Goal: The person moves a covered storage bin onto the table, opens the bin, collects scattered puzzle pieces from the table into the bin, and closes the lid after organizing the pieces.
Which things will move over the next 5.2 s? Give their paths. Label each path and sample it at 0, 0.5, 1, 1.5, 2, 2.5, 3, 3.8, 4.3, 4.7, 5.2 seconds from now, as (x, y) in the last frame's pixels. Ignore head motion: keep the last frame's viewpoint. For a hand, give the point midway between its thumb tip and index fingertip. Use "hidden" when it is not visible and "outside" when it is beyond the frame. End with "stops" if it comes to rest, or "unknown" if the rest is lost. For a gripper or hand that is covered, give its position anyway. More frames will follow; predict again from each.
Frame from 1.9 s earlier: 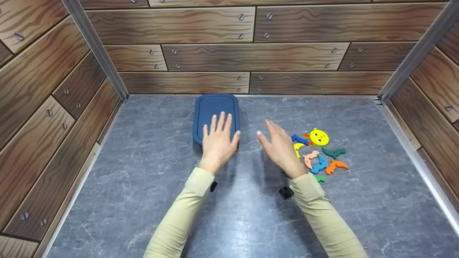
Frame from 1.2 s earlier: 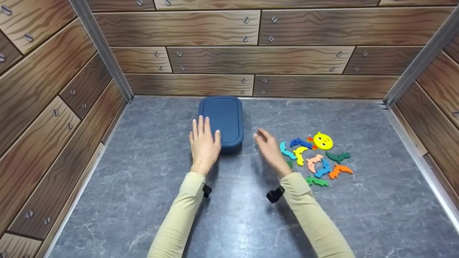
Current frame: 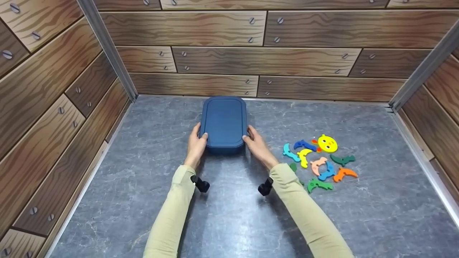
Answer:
dark blue storage bin: (224, 129) (225, 129) (225, 129) (227, 132) (230, 134) (236, 136) (240, 140) (246, 144) (249, 148) (251, 151) (252, 153)
dark blue bin lid: (224, 122) (225, 122) (225, 123) (227, 125) (230, 127) (236, 130) (240, 133) (247, 139) (249, 143) (251, 146) (252, 149)
left hand: (211, 131) (211, 132) (212, 132) (213, 134) (216, 136) (221, 139) (225, 142) (230, 149) (232, 152) (233, 155) (234, 159)
right hand: (253, 134) (252, 133) (253, 135) (255, 137) (258, 139) (265, 142) (270, 146) (276, 153) (280, 157) (281, 159) (283, 163)

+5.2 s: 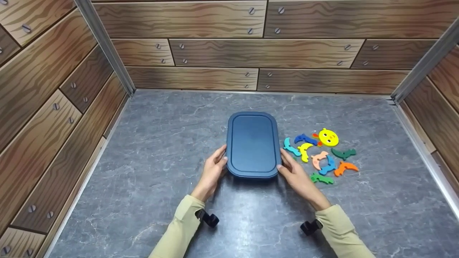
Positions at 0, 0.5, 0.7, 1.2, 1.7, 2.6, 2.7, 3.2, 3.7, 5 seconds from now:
dark blue bin lid: (252, 144) (253, 146) (253, 146) (253, 146) (253, 146) (253, 147) (253, 146) (247, 143) (239, 140) (217, 140)
left hand: (234, 154) (233, 156) (233, 158) (235, 162) (235, 162) (235, 164) (234, 164) (227, 162) (219, 159) (198, 159)
right hand: (284, 158) (284, 160) (285, 161) (284, 165) (285, 165) (286, 167) (285, 167) (280, 164) (271, 160) (249, 160)

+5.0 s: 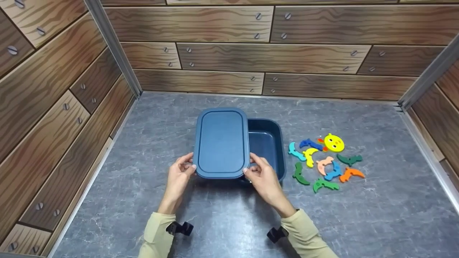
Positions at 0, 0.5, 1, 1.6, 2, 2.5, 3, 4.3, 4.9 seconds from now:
dark blue bin lid: (222, 143) (215, 142) (207, 142) (199, 144) (196, 146) (194, 149) (196, 150) stops
left hand: (202, 162) (195, 163) (188, 161) (180, 163) (179, 165) (177, 167) (178, 167) (181, 167) (182, 170)
right hand: (253, 164) (246, 164) (238, 165) (230, 165) (226, 170) (222, 174) stops

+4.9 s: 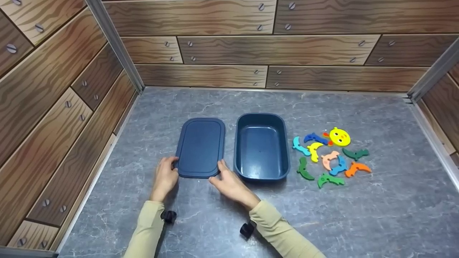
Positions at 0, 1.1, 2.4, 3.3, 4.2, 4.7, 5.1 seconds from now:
left hand: (185, 166) (203, 152) (238, 154) (247, 151) stops
right hand: (222, 170) (218, 163) (258, 157) (287, 157) (306, 158) (313, 162) (312, 168)

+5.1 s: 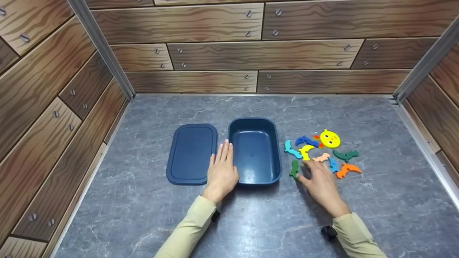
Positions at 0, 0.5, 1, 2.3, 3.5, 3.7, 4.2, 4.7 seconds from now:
green curved puzzle piece: (295, 170) (295, 170) (295, 170) (293, 167) (289, 153) (285, 151) (276, 147) (266, 144)
right hand: (304, 171) (303, 174) (300, 174) (303, 174) (300, 160) (297, 159) (289, 155) (280, 151)

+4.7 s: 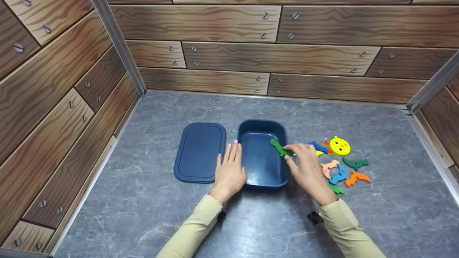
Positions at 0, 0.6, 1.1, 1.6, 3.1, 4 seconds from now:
green curved puzzle piece: (278, 147) (272, 144) (269, 144) (265, 144) (253, 156) (255, 156)
right hand: (289, 155) (283, 152) (279, 150) (275, 151) (265, 153) (297, 148)

